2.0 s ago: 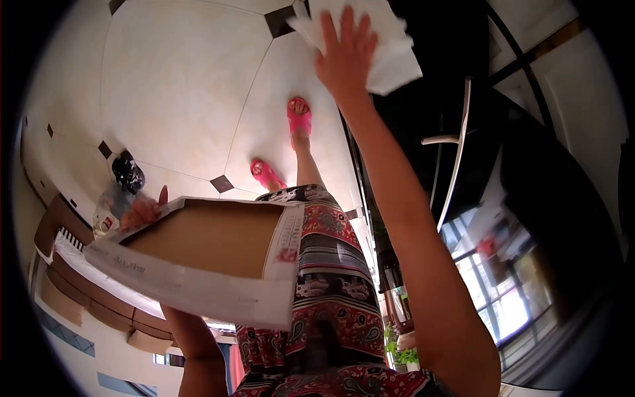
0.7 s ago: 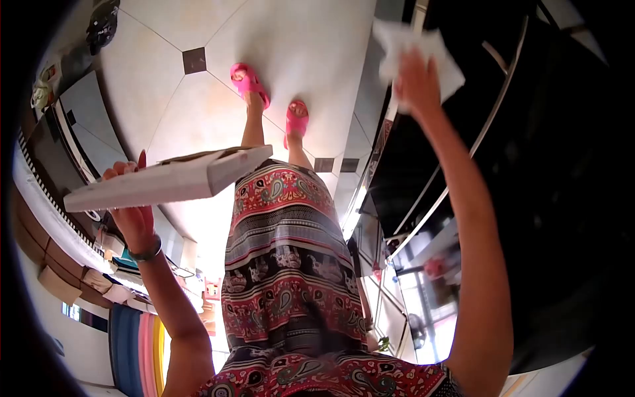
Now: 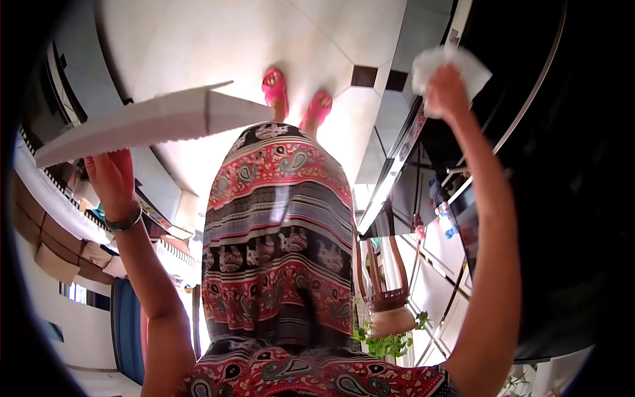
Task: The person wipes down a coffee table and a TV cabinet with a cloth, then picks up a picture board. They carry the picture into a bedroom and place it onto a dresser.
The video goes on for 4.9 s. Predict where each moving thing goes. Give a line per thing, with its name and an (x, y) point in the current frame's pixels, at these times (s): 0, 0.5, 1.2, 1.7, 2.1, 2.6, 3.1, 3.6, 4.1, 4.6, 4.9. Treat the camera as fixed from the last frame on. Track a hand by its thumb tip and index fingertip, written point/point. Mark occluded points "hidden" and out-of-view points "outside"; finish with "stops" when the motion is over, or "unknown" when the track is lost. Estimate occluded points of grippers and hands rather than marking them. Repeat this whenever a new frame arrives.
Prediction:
pink pony picture board: (159, 121) (200, 178) (100, 71) hidden hidden hidden hidden hidden hidden hidden hidden
white wiping cloth: (450, 75) (381, 191) (420, 112) hidden hidden hidden hidden hidden hidden hidden hidden
left hand: (92, 139)/(95, 123) (154, 183)/(153, 165) (83, 170)/(87, 138) unknown
right hand: (428, 96)/(433, 89) (364, 197)/(367, 196) (441, 97)/(431, 94) unknown

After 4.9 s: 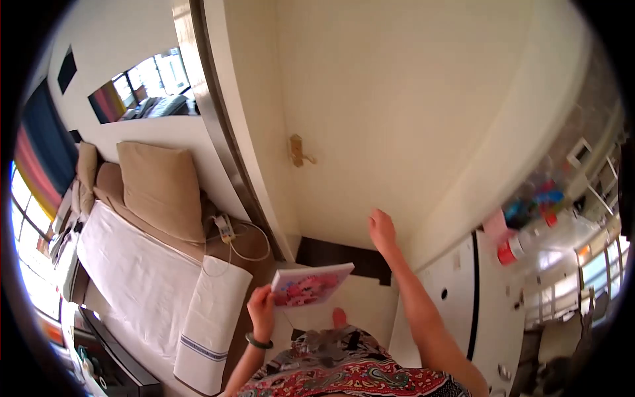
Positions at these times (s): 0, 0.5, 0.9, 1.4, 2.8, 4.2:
pink pony picture board: (310, 286) (328, 251) (365, 300) (397, 238) (481, 15) (572, 29)
cream door with brass handle: (382, 124) (397, 93) (478, 99) (561, 127) (562, 189) hidden
left hand: (272, 296)/(272, 289) (300, 266)/(299, 261) (336, 299)/(336, 294) (361, 244)/(364, 238) outside (557, 8)/(561, 13)
right hand: (369, 221)/(373, 213) (317, 191)/(321, 189) (351, 206)/(355, 204) (427, 183)/(434, 185) (453, 95)/(456, 97) unknown

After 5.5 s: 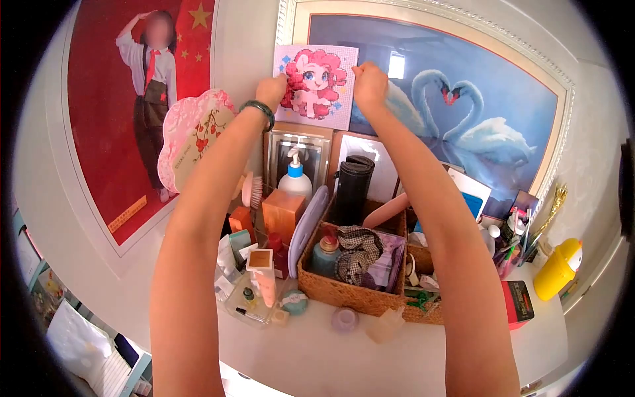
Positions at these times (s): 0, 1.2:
right hand: (351, 68)/(361, 75) (351, 91)/(363, 91)

